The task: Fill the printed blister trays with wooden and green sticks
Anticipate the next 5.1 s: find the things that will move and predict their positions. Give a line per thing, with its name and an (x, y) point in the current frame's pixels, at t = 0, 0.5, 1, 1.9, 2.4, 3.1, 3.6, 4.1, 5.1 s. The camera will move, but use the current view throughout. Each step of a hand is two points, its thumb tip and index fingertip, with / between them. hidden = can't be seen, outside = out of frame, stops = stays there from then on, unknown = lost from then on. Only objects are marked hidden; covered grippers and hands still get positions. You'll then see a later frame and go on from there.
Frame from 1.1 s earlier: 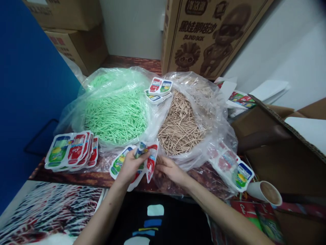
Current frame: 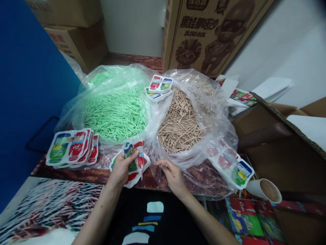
printed red and green blister tray: (134, 157) (132, 159) (138, 159) (155, 165) (157, 166) (157, 165) (156, 161) (146, 156) (66, 146)
bunch of wooden sticks: (166, 165) (164, 164) (166, 159) (178, 138) (177, 140) (163, 147) (158, 151) hidden hidden
left hand: (139, 152)/(138, 150) (138, 154)/(136, 151) (141, 157)/(138, 154) (156, 162)/(154, 164) (159, 161)/(155, 164) (158, 161)/(155, 162) (156, 158)/(155, 159) (147, 154)/(147, 156) (58, 142)/(51, 136)
right hand: (161, 165)/(155, 165) (159, 163)/(153, 163) (162, 159)/(156, 159) (177, 138)/(173, 136) (175, 139)/(173, 139) (165, 138)/(165, 139) (159, 150)/(157, 147) (153, 155)/(148, 154) (136, 150)/(134, 154)

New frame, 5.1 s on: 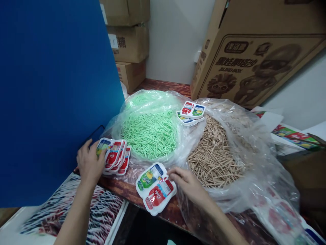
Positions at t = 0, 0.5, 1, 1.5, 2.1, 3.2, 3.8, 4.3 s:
printed red and green blister tray: (155, 186) (157, 185) (155, 181) (157, 182) (156, 188) (146, 148) (168, 140) (154, 170)
bunch of green sticks: hidden hidden hidden hidden hidden (173, 143) (173, 161) (182, 172)
left hand: (105, 149)/(101, 141) (153, 176)/(150, 170) (149, 168)/(150, 171) (147, 173)/(151, 170) (149, 173)/(153, 172) (146, 148)/(146, 147) (166, 138)/(165, 140) (163, 163)/(164, 162)
right hand: (171, 174)/(167, 178) (160, 165)/(158, 169) (160, 149)/(158, 152) (163, 148)/(160, 151) (147, 147)/(147, 145) (170, 138)/(169, 140) (166, 153)/(168, 153) (177, 173)/(176, 174)

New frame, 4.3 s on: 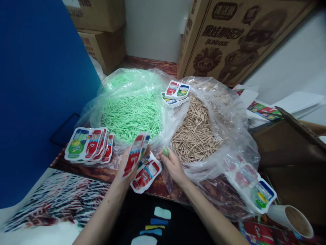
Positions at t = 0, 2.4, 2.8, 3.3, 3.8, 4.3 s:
printed red and green blister tray: (136, 154) hidden (139, 169) (147, 177) (162, 184) (166, 182)
bunch of green sticks: (166, 152) (170, 166) (169, 166) (170, 167) (176, 152) (182, 148)
right hand: (161, 154)/(160, 155) (166, 165)/(160, 165) (166, 165)/(160, 165) (166, 166)/(160, 166) (177, 147)/(177, 146) (181, 143)/(182, 144)

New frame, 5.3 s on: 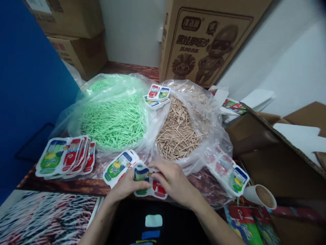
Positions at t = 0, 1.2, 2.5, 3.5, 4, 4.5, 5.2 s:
printed red and green blister tray: (150, 182) (146, 169) (140, 168) (140, 169) (141, 168) (160, 167) (129, 167)
bunch of wooden sticks: hidden hidden (179, 134) (177, 135) (177, 138) (175, 138) (165, 160)
left hand: (150, 182)/(151, 172) (149, 168)/(147, 169) (143, 168)/(141, 166) (142, 167)/(140, 164) (143, 167)/(141, 165) (164, 165)/(163, 162) (133, 164)/(130, 158)
right hand: (156, 171)/(150, 166) (180, 146)/(177, 147) (177, 136)/(179, 140) (176, 135)/(176, 134) (174, 139)/(173, 136) (170, 139)/(171, 138) (163, 162)/(164, 155)

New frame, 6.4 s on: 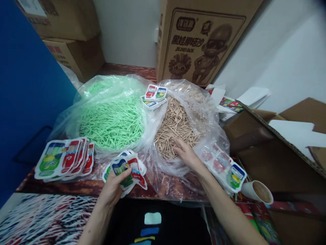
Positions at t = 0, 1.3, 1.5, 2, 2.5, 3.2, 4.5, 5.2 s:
printed red and green blister tray: (129, 171) (131, 169) (132, 169) (139, 167) (140, 169) (152, 172) stops
bunch of wooden sticks: (174, 145) (163, 163) (165, 160) (168, 156) (170, 157) (169, 154) (171, 155) (176, 139)
left hand: (132, 168)/(130, 162) (134, 166)/(132, 160) (135, 167)/(133, 160) (140, 167)/(139, 164) (140, 169)/(141, 167) (152, 172)/(151, 170) (155, 174)/(154, 173) (154, 171)/(153, 170)
right hand: (173, 149)/(173, 147) (158, 163)/(152, 164) (159, 159)/(153, 160) (162, 155)/(157, 156) (164, 155)/(159, 156) (164, 153)/(159, 154) (165, 154)/(161, 155) (172, 140)/(171, 138)

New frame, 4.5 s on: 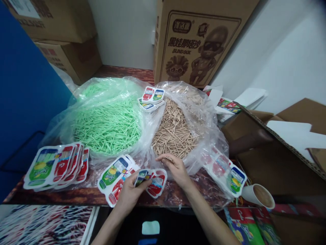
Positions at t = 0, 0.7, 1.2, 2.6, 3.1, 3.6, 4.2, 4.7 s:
printed red and green blister tray: (151, 181) (150, 179) (149, 174) (57, 177) (54, 164) (56, 167) hidden hidden
bunch of wooden sticks: (169, 161) (173, 143) (159, 152) hidden hidden hidden hidden hidden
stack of filled blister trays: (58, 167) (58, 167) (58, 167) (58, 167) (63, 167) (60, 170) (44, 184) (54, 187)
left hand: (151, 181)/(150, 180) (151, 178)/(150, 176) (149, 173)/(148, 172) (54, 179)/(58, 175) (46, 163)/(38, 161) (53, 166)/(51, 160) (43, 197)/outside unknown
right hand: (162, 159)/(158, 160) (169, 144)/(168, 142) (161, 142)/(160, 144) (98, 172)/(100, 165) (72, 164)/(80, 159) (48, 165)/(59, 159) (50, 193)/(50, 174) (65, 193)/(58, 177)

